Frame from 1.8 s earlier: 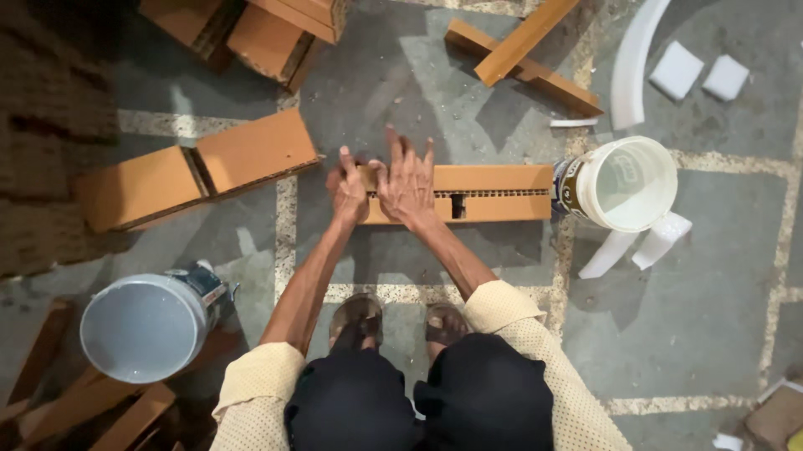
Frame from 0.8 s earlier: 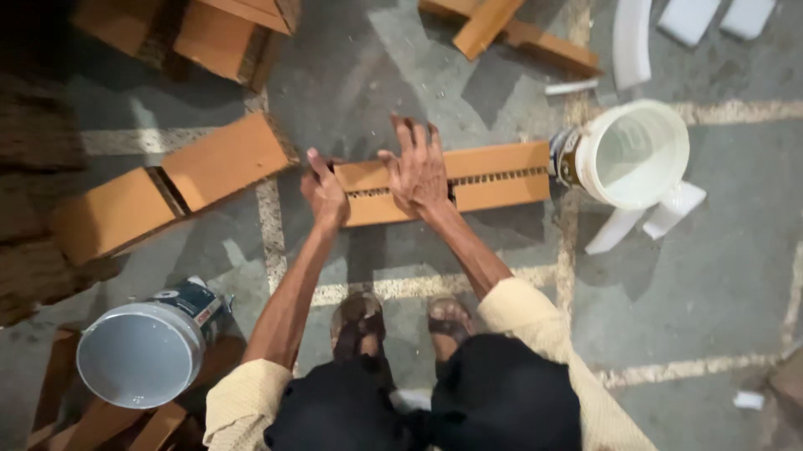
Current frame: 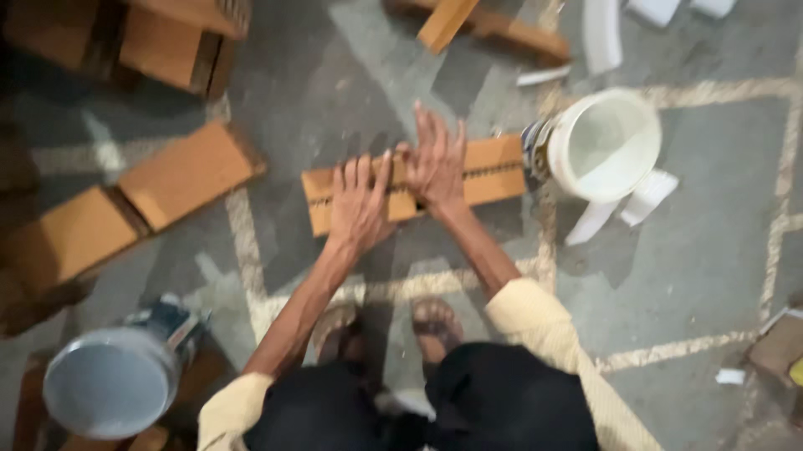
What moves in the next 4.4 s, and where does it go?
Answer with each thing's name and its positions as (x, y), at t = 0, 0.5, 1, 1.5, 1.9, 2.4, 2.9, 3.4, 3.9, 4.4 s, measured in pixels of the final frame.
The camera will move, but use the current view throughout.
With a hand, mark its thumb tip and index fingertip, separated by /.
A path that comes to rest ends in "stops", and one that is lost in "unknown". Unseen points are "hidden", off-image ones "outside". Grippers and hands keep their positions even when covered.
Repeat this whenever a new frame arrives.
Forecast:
long notched honeycomb cardboard block: (414, 184) (378, 174) (375, 175) (374, 176) (375, 172) (374, 178) (374, 179) (373, 176) (376, 163) (394, 182)
left hand: (398, 213)/(386, 142) (362, 218)/(350, 145) (392, 212)/(395, 177) (378, 207)/(392, 181) (387, 207)/(390, 178) (388, 210)/(392, 181) (383, 210)/(390, 180) (388, 211)/(390, 183) (321, 219)/(259, 205) (298, 197)/(261, 180)
right hand: (401, 145)/(421, 105) (436, 134)/(455, 96) (440, 131)/(459, 96) (472, 114)/(494, 84) (508, 103)/(500, 95) (448, 123)/(468, 82) (431, 118)/(459, 73) (472, 100)/(494, 64) (527, 139)/(486, 132) (544, 159)/(506, 159)

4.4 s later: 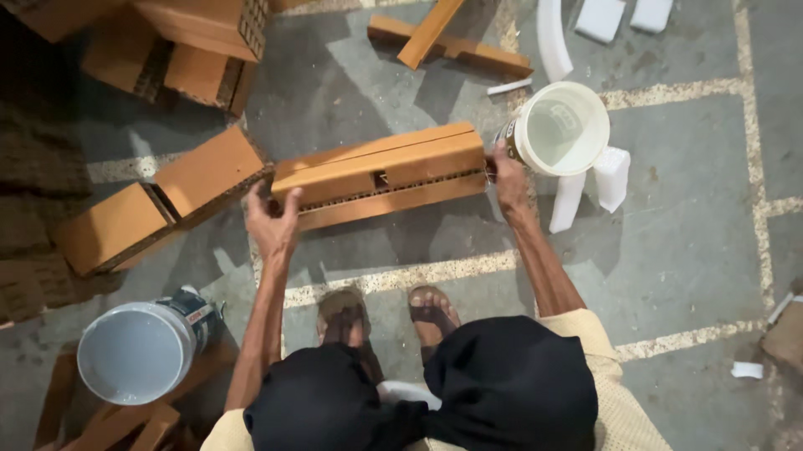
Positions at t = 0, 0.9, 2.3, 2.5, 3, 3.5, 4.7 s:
left hand: (297, 190)/(267, 180) (376, 120)/(362, 98) (394, 161)/(397, 141) (398, 158)/(398, 135) (399, 159)/(399, 137) (399, 156)/(391, 141) (343, 200)/(321, 157)
right hand: (505, 145)/(478, 155) (391, 110)/(400, 92) (449, 107)/(454, 99) (448, 106)/(451, 98) (411, 119)/(416, 122) (391, 113)/(397, 120) (376, 158)/(355, 135)

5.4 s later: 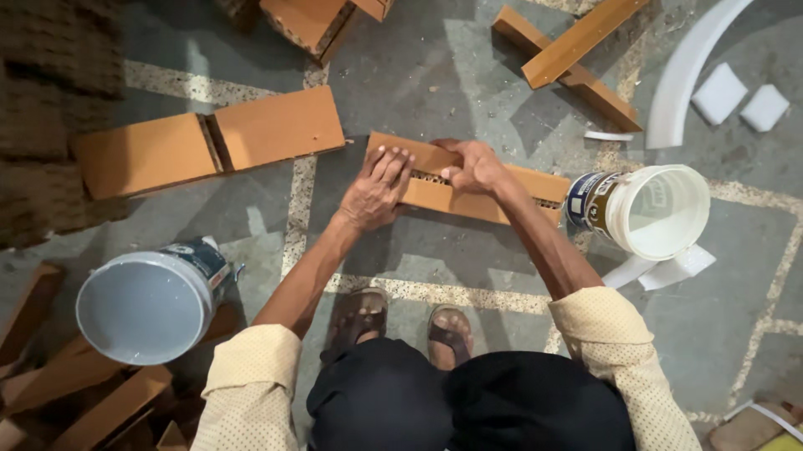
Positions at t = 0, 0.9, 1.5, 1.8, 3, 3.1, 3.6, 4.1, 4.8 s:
long notched honeycomb cardboard block: (464, 184) (465, 188) (464, 184) (465, 184) (464, 191) (465, 184) (463, 187) (445, 231) (443, 208)
left hand: (405, 210)/(408, 159) (399, 193)/(405, 158) (411, 203)/(413, 176) (408, 202)/(412, 174) (408, 205)/(413, 176) (403, 203)/(411, 173) (426, 188)/(378, 132) (348, 214)/(322, 196) (443, 172)/(434, 149)
right hand: (447, 173)/(434, 146) (429, 168)/(425, 136) (379, 151)/(383, 128) (380, 156)/(389, 138) (388, 159)/(400, 140) (397, 154)/(400, 136) (542, 172)/(545, 183) (522, 263)/(544, 252) (460, 176)/(458, 175)

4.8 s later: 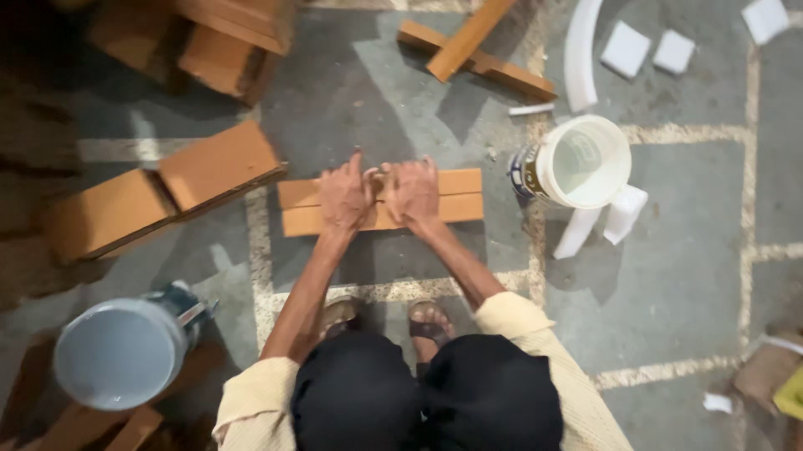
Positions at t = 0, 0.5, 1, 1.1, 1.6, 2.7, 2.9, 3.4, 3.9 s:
left hand: (371, 169)/(359, 150) (375, 174)/(363, 155) (346, 166)/(329, 153) (347, 166)/(330, 154) (301, 168)/(298, 164) (267, 189)/(254, 183) (367, 232)/(333, 183) (381, 233)/(350, 174) (353, 236)/(325, 171)
right hand: (386, 168)/(388, 168) (385, 168)/(389, 173) (432, 153)/(437, 163) (431, 153)/(437, 165) (474, 150)/(473, 160) (489, 157)/(498, 144) (420, 227)/(444, 162) (418, 219)/(439, 167) (441, 223)/(458, 161)

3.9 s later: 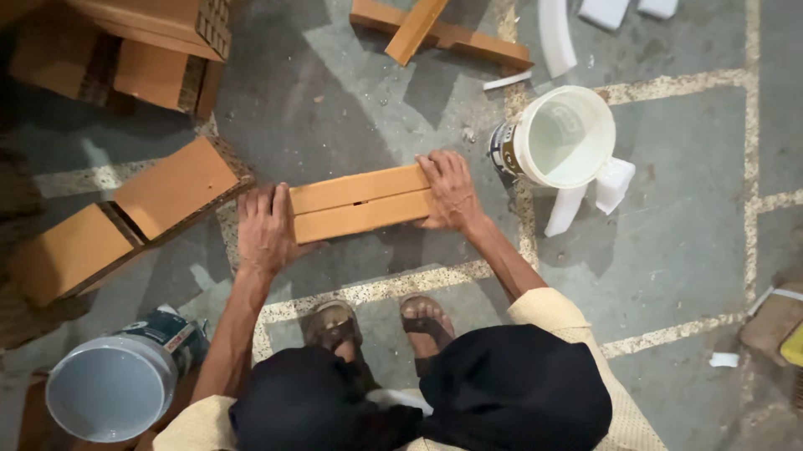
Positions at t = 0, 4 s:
left hand: (323, 246)/(283, 185) (320, 187)/(316, 171)
right hand: (415, 221)/(422, 157) (403, 225)/(396, 162)

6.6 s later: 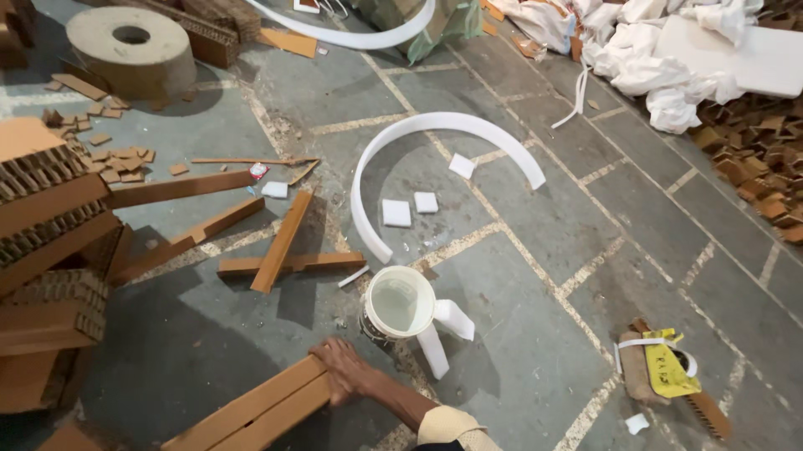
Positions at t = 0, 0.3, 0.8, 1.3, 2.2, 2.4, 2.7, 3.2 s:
long notched honeycomb cardboard block: (251, 416) (250, 419) (231, 429) (240, 426) (240, 428) (238, 426) (244, 427) (248, 432)
left hand: (192, 442)/(162, 408) (187, 440)/(154, 404) (195, 435)/(159, 396) outside/(197, 414) (209, 448)/(198, 415) (210, 446)/(198, 415) outside/(200, 415) outside/(201, 419)
right hand: (329, 396)/(311, 349) (326, 406)/(309, 350) (316, 428)/(291, 367) outside/(251, 377) (274, 368)/(282, 363) (276, 365)/(286, 366) (300, 340)/(309, 341) (328, 328)/(321, 343)

